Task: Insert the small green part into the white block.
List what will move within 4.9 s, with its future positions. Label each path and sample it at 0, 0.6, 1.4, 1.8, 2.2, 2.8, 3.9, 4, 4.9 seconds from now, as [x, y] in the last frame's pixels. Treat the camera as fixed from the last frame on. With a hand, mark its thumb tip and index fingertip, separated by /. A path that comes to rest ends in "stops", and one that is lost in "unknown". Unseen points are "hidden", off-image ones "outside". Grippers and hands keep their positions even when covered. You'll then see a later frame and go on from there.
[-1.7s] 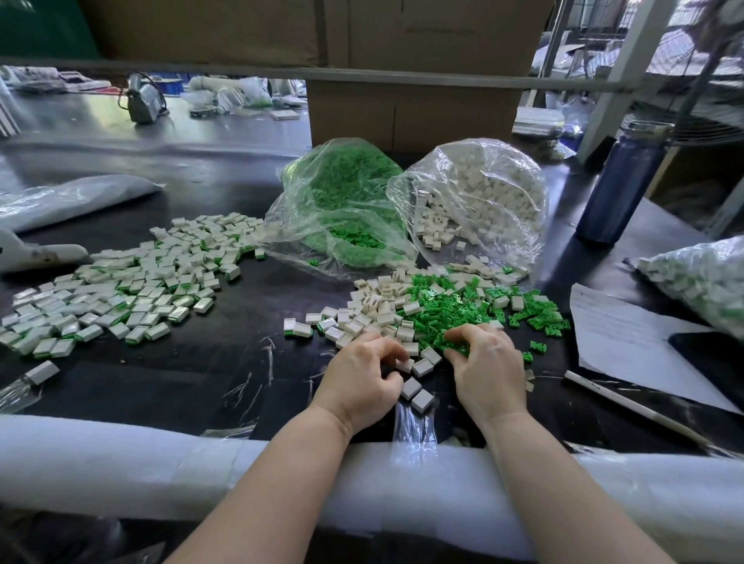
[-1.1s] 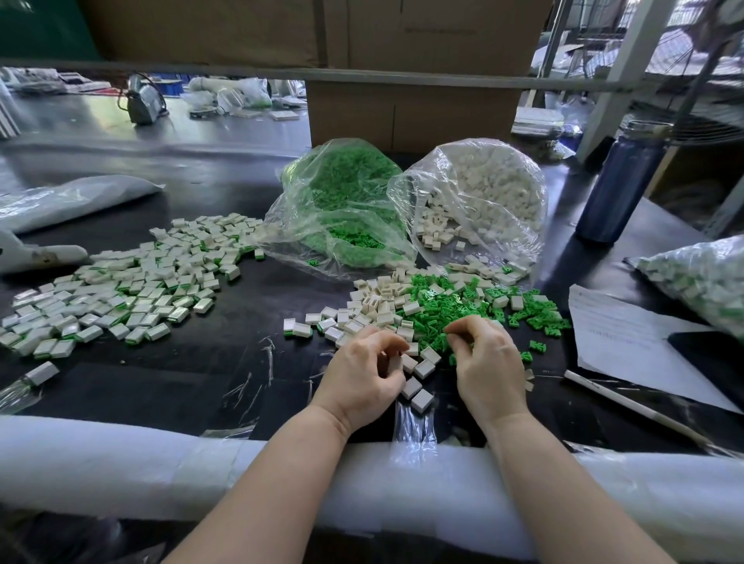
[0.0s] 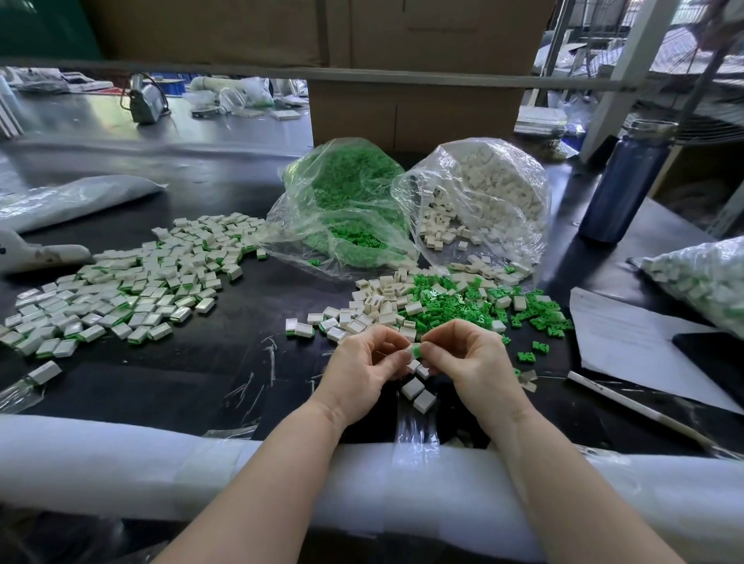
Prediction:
left hand: [413, 353]/[412, 348] [410, 356]/[416, 352] [417, 367]/[420, 347] [409, 347]/[413, 349] [412, 357]/[417, 358] [407, 357]/[419, 353] [420, 366]/[432, 358] stops
right hand: [416, 348]/[420, 345] [416, 355]/[420, 353] [416, 356]/[422, 353] [416, 347]/[418, 353] [411, 358]/[414, 366] [408, 352]/[413, 358] [407, 353]/[397, 356] stops

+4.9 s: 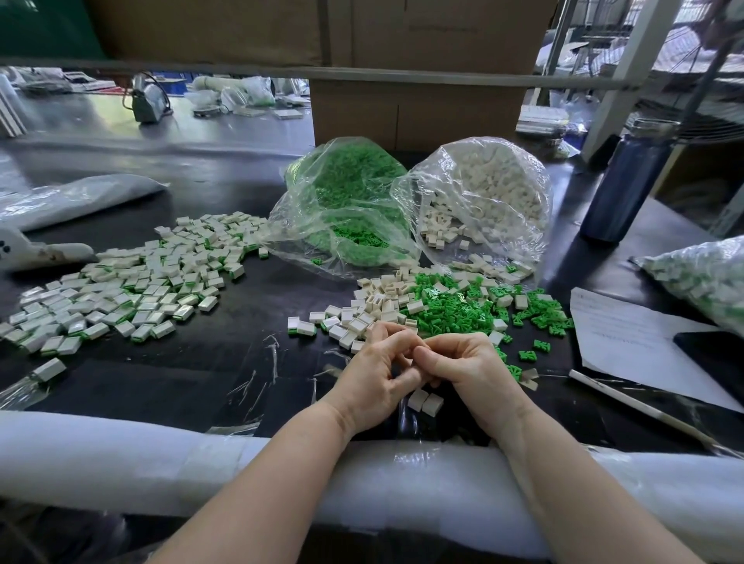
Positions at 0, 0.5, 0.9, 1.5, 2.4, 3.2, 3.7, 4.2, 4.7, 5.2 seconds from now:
left hand: [425, 367]/[431, 360] [420, 365]/[429, 357] [422, 367]/[430, 359] [425, 368]/[433, 361] [417, 362]/[430, 356] [411, 342]/[415, 336] [405, 344]/[405, 344] [406, 339]/[407, 341] [421, 355]/[420, 340] [423, 356]/[421, 343]
right hand: [411, 354]/[401, 357] [409, 351]/[399, 353] [409, 353]/[402, 357] [410, 353]/[403, 359] [410, 344]/[397, 356] [408, 352]/[412, 346] [411, 349]/[412, 347] [417, 342]/[415, 345] stops

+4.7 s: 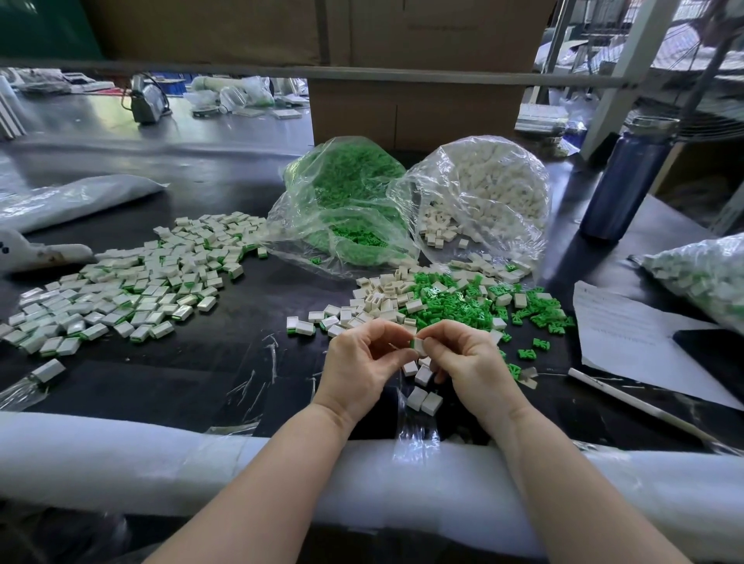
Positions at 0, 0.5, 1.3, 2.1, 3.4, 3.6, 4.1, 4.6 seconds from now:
white block: [418, 347] [419, 346] [424, 347] hidden [320, 328] stops
white block: [416, 398] [416, 398] [416, 398] [416, 398] [412, 373] [410, 347] stops
left hand: [420, 354]/[418, 339] [421, 355]/[419, 342] [422, 352]/[415, 347] [338, 320]/[338, 311] [427, 382]/[416, 365] [413, 351]/[407, 337] [413, 355]/[416, 340] [410, 348]/[411, 335]
right hand: [421, 341]/[413, 343] [421, 342]/[414, 347] [427, 338]/[416, 341] [430, 335]/[431, 336] [437, 335]/[436, 336] [441, 332]/[435, 327] [430, 337]/[426, 332] [422, 339]/[422, 334]

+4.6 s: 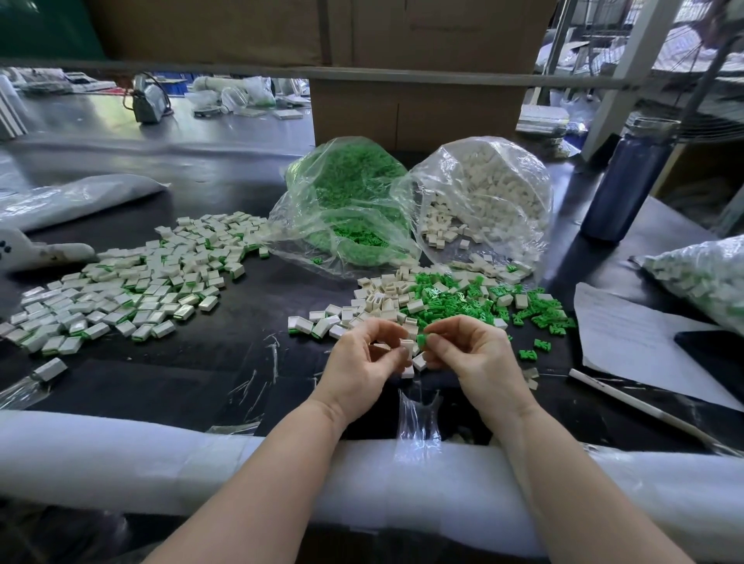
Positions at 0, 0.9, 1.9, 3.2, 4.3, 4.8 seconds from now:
white block: [408, 347] [412, 352] [420, 361] [412, 349] [413, 361] [412, 347]
left hand: [412, 348]/[413, 335] [413, 352]/[420, 344] [416, 368]/[423, 362] [418, 354]/[415, 341] [415, 357]/[417, 362] [415, 348]/[423, 343]
right hand: [423, 339]/[423, 334] [417, 349]/[413, 346] [415, 367]/[424, 355] [421, 346]/[421, 344] [414, 356]/[417, 365] [411, 347]/[419, 352]

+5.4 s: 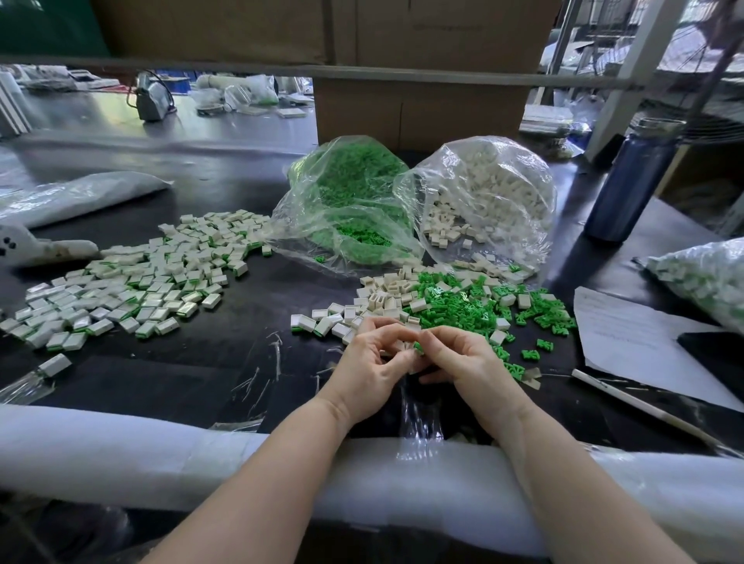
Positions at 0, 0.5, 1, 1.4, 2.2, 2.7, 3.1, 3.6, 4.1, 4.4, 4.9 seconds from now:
left hand: [417, 349]/[428, 343] [426, 360]/[437, 351] [420, 365]/[437, 358] [422, 365]/[438, 358] [422, 366]/[436, 360] [424, 365]/[437, 359] [423, 364]/[434, 360] [423, 366]/[437, 362] [426, 356]/[436, 353] [421, 348]/[423, 344] [416, 343]/[416, 338]
right hand: [418, 335]/[402, 342] [410, 347]/[398, 349] [411, 350]/[399, 359] [412, 351]/[402, 362] [411, 351]/[402, 362] [411, 350]/[400, 362] [411, 349]/[398, 361] [411, 352]/[400, 364] [410, 340]/[397, 354] [419, 339]/[419, 339] [419, 337]/[421, 344]

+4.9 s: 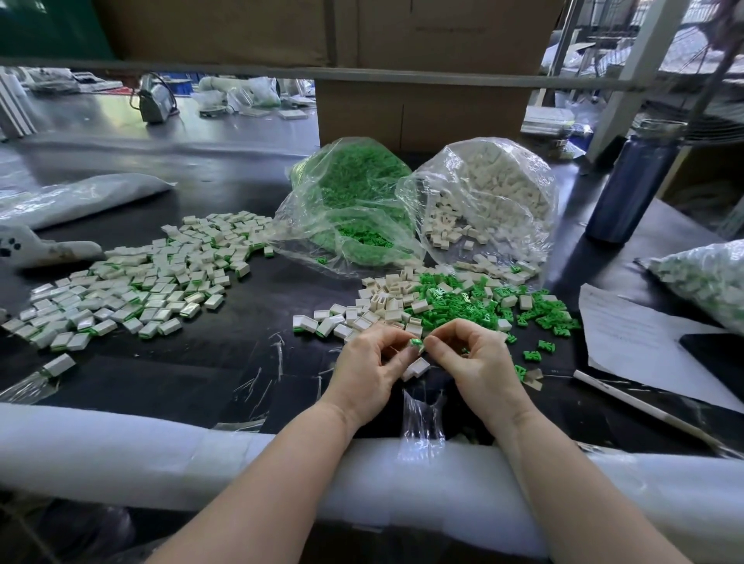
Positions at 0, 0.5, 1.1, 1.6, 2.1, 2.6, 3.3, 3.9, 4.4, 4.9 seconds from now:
white block: [418, 347] [367, 342] [310, 337] stops
small green part: [416, 342] hidden hidden [310, 344] stops
white block: [406, 372] [406, 372] [406, 372] [414, 377] [418, 373] [415, 347] [413, 347] [415, 348] [415, 355] [419, 367]
small green part: hidden hidden hidden hidden hidden hidden [430, 339] [424, 345] [421, 351] [423, 358]
left hand: [418, 344]/[418, 339] [336, 322]/[327, 307] [381, 337]/[381, 328] [421, 360]/[410, 347] [432, 374]/[416, 362] [414, 351]/[406, 344] [413, 352]/[413, 345] [420, 350]/[417, 343] [418, 357]/[424, 349] [421, 370]/[428, 365]
right hand: [421, 338]/[423, 344] [454, 332]/[455, 335] [474, 353]/[462, 339] [468, 344]/[455, 339] [446, 334]/[441, 328] [433, 340]/[428, 336] [432, 340]/[421, 329] [426, 344]/[426, 338] [418, 354]/[421, 351] [418, 370]/[425, 357]

